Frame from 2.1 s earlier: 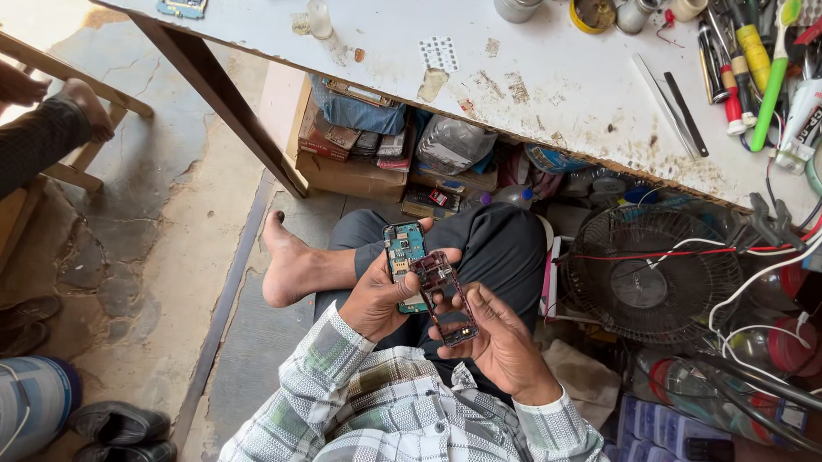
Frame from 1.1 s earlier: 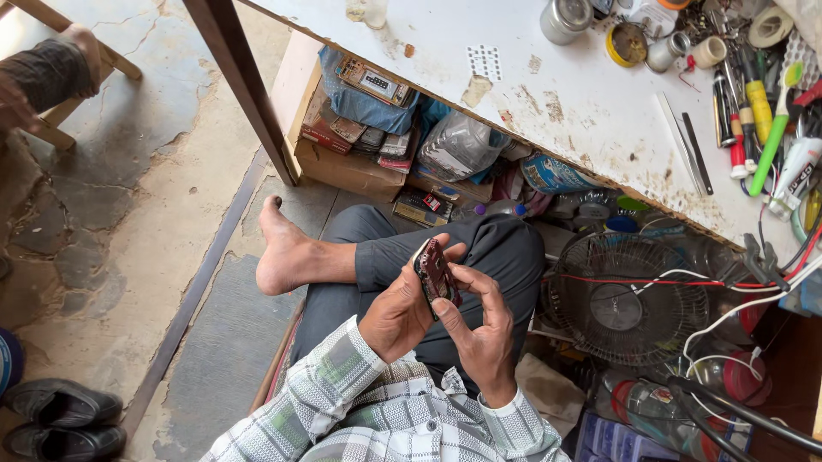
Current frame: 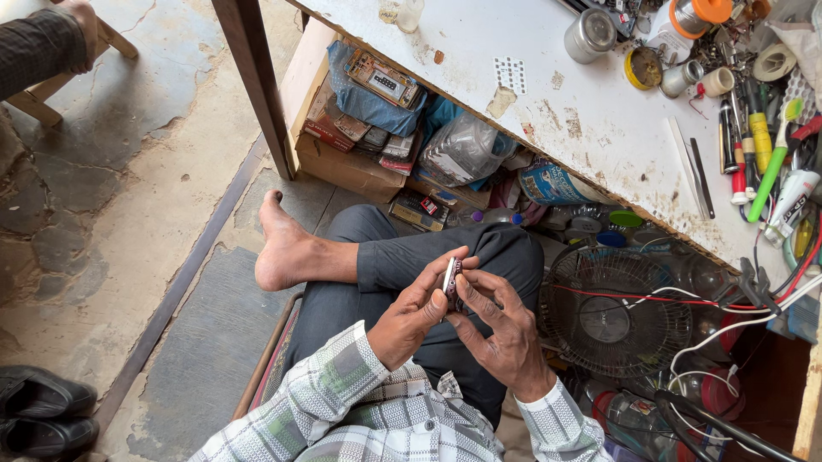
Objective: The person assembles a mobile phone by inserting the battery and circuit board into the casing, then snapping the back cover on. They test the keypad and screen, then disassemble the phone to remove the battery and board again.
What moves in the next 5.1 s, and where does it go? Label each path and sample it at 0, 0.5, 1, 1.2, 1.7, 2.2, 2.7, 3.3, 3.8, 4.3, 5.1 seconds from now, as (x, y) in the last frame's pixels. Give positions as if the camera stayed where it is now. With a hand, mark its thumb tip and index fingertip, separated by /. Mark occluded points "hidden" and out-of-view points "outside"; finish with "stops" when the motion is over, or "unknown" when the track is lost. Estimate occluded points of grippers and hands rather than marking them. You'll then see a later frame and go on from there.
silver keypad phone with circuit board: (450, 278) (441, 277) (429, 282) (426, 289) (417, 296) (414, 280) (408, 276) (422, 286) (428, 293) (425, 287) (429, 309)
maroon phone housing: (456, 281) (447, 279) (435, 279) (430, 287) (421, 295) (418, 278) (410, 271) (425, 283) (429, 291) (427, 284) (432, 306)
left hand: (436, 291)/(461, 252) (433, 296)/(449, 249) (433, 305)/(435, 257) (425, 295)/(436, 255) (415, 299)/(421, 290) (408, 281)/(414, 275) (367, 264)/(379, 248) (415, 286)/(417, 271) (420, 290)/(422, 281) (418, 284)/(422, 269) (414, 297)/(413, 288)
right hand: (450, 320)/(456, 280) (442, 317)/(448, 280) (431, 306)/(451, 282) (427, 306)/(444, 291) (425, 305)/(436, 296) (425, 290)/(433, 275) (429, 295)/(441, 277) (443, 301)/(450, 286) (444, 313)/(451, 295) (436, 298)/(444, 282) (451, 332)/(463, 317)

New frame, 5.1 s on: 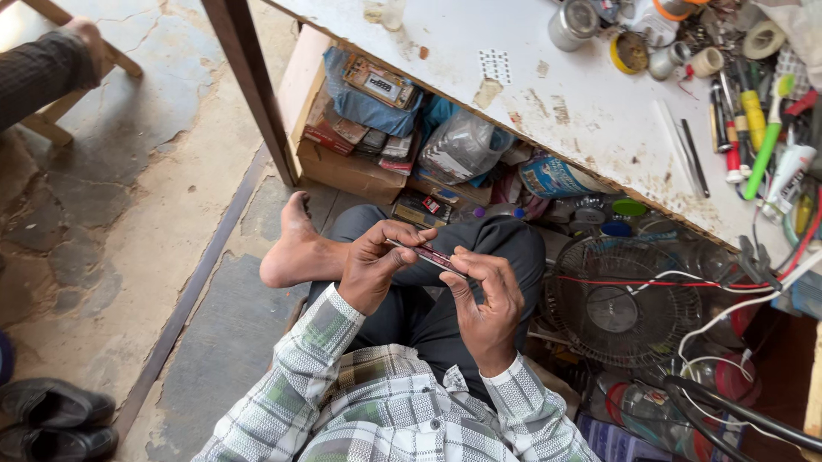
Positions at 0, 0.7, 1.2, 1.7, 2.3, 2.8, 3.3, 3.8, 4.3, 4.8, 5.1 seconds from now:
silver keypad phone with circuit board: (425, 258) (445, 258) (482, 253) (506, 266) (496, 257) (470, 261) (459, 258) (476, 269) (497, 269) (516, 254) (512, 257)
maroon phone housing: (428, 255) (447, 253) (483, 250) (506, 268) (496, 260) (470, 262) (460, 263) (476, 271) (498, 264) (516, 258) (512, 261)
left hand: (412, 251)/(411, 244) (421, 241)/(421, 233) (468, 257)/(464, 211) (492, 270)/(495, 257) (472, 261)/(476, 241) (459, 265)/(462, 253) (447, 265)/(452, 248) (466, 270)/(476, 258) (490, 270)/(495, 249) stops
right hand: (444, 274)/(454, 260) (471, 270)/(481, 255) (508, 270)/(516, 248) (518, 273)/(524, 263) (517, 272)/(523, 254) (484, 270)/(493, 262) (481, 267)/(487, 254) (486, 279)/(492, 266) (517, 262)/(513, 243) (553, 262)/(548, 244) (529, 266)/(536, 249)

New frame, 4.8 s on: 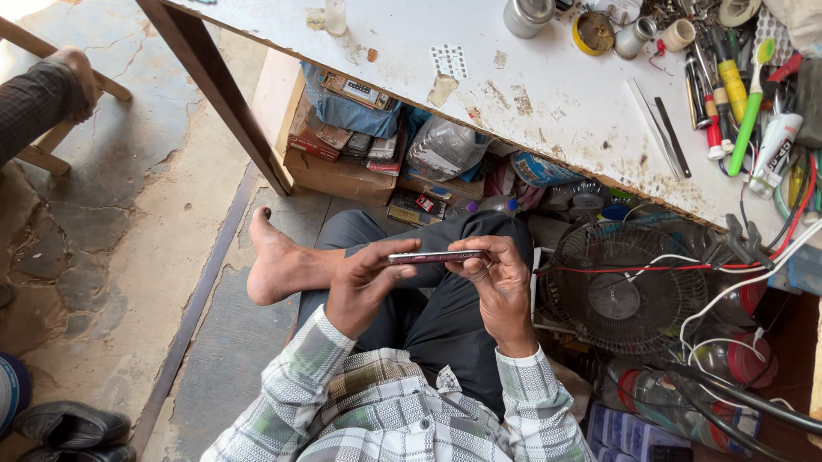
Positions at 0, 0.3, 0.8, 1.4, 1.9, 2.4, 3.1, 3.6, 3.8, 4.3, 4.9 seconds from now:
silver keypad phone with circuit board: (434, 255) (431, 259) (413, 258) (424, 250) (432, 241) (444, 243) (347, 261) (236, 213) (247, 198) (276, 190) (336, 194)
maroon phone housing: (434, 259) (431, 263) (413, 263) (423, 249) (432, 240) (443, 241) (347, 260) (236, 210) (245, 195) (275, 189) (335, 193)
phone battery: hidden hidden hidden hidden outside outside outside outside outside outside (419, 207)
left hand: (409, 271)/(414, 242) (411, 273)/(418, 247) (401, 271)/(404, 251) (401, 270)/(402, 241) (410, 237)/(418, 219) (436, 229)/(441, 197) (302, 253)/(338, 215) (174, 202)/(225, 150) (187, 187)/(235, 141) (229, 180)/(271, 149) (297, 180)/(315, 137)
right hand: (468, 262)/(467, 242) (444, 268)/(451, 250) (428, 276)/(433, 258) (470, 250)/(474, 230) (464, 251)/(458, 241) (453, 274)/(451, 256) outside outside outside outside (404, 198)/(399, 176)

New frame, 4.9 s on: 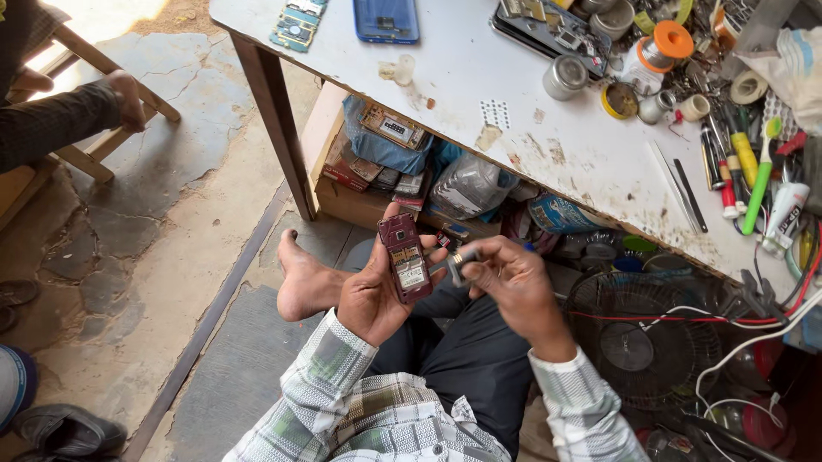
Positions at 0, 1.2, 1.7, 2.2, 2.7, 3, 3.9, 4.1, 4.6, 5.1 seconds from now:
silver keypad phone with circuit board: (406, 258) (458, 275) (457, 271) (449, 251) (439, 255) (448, 251) (460, 252) (481, 241) (663, 103) (633, 44)
maroon phone housing: (405, 257) (457, 268) (458, 263) hidden hidden hidden hidden hidden hidden hidden
phone battery: (460, 264) (446, 290) (444, 290) hidden hidden hidden hidden hidden hidden hidden
left hand: (375, 245)/(391, 205) (433, 260)/(454, 226) (437, 259)/(454, 232) (445, 263)/(428, 215) (439, 266)/(407, 220) (448, 261)/(418, 218) (459, 264)/(431, 220) (480, 256)/(451, 202) (661, 128)/(643, 26) (632, 60)/outside
right hand: (468, 268)/(464, 247) (453, 310)/(459, 289) (450, 290)/(461, 281) (454, 278)/(459, 255) (451, 270)/(442, 263) (458, 264)/(450, 259) (471, 266)/(464, 264) (491, 258)/(483, 250) (667, 139)/(655, 128) (635, 74)/(621, 72)

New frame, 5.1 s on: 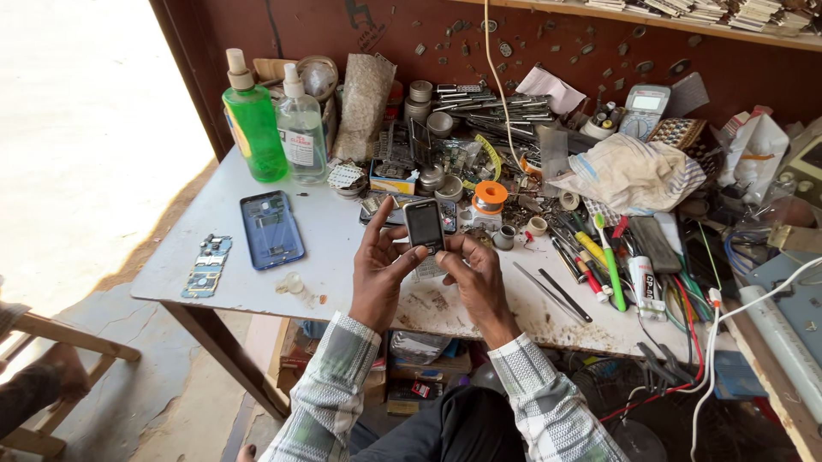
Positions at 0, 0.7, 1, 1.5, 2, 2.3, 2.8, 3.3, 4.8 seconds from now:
silver keypad phone with circuit board: (426, 237) (418, 243) (419, 247) (417, 247) (416, 248) (416, 248) (416, 248) (411, 245) (420, 262)
left hand: (425, 254)/(390, 199) (415, 258)/(380, 204) (417, 263)/(381, 209) (415, 264)/(381, 209) (415, 264)/(380, 210) (416, 265)/(380, 211) (416, 265)/(379, 212) (412, 260)/(375, 210) (395, 249)/(403, 226)
right hand: (441, 257)/(435, 255) (434, 260)/(430, 258) (435, 264)/(432, 262) (433, 265)/(430, 263) (434, 266)/(430, 262) (433, 266)/(430, 264) (433, 266)/(430, 266) (413, 272)/(418, 249) (423, 292)/(419, 260)

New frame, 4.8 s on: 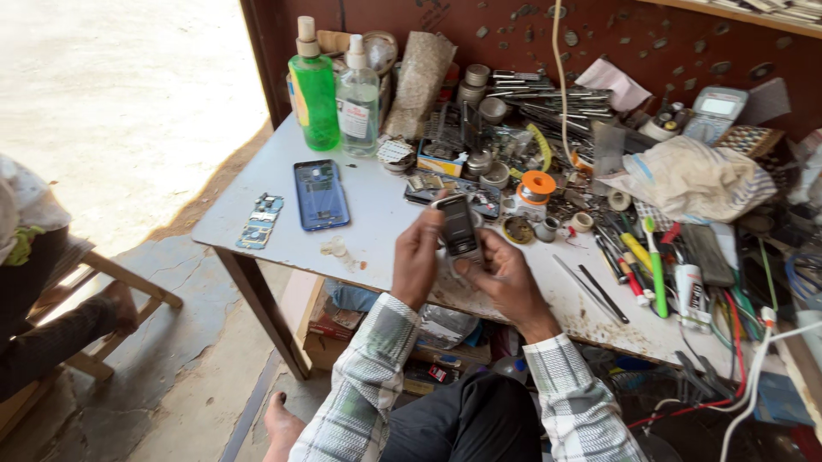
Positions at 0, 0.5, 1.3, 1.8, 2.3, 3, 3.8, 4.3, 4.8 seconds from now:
silver keypad phone with circuit board: (459, 235) (461, 213) (465, 222) (468, 204) (471, 191) (474, 197) (479, 219) (469, 220) (454, 227)
small clear plastic cap: (338, 246) (338, 246) (340, 140) (341, 87) (361, 11) (357, 36) stops
left hand: (435, 218)/(445, 197) (453, 216)/(450, 192) (352, 232)/(342, 212) (359, 75)/(352, 50) outside outside (298, 224)/(301, 223) outside outside
right hand: (459, 266)/(458, 234) (455, 239)/(455, 214) (464, 243)/(461, 227) (467, 222)/(466, 209) (470, 208)/(468, 198) (470, 215)/(468, 201) (476, 238)/(476, 222) (465, 241)/(466, 224) (451, 249)/(454, 232)

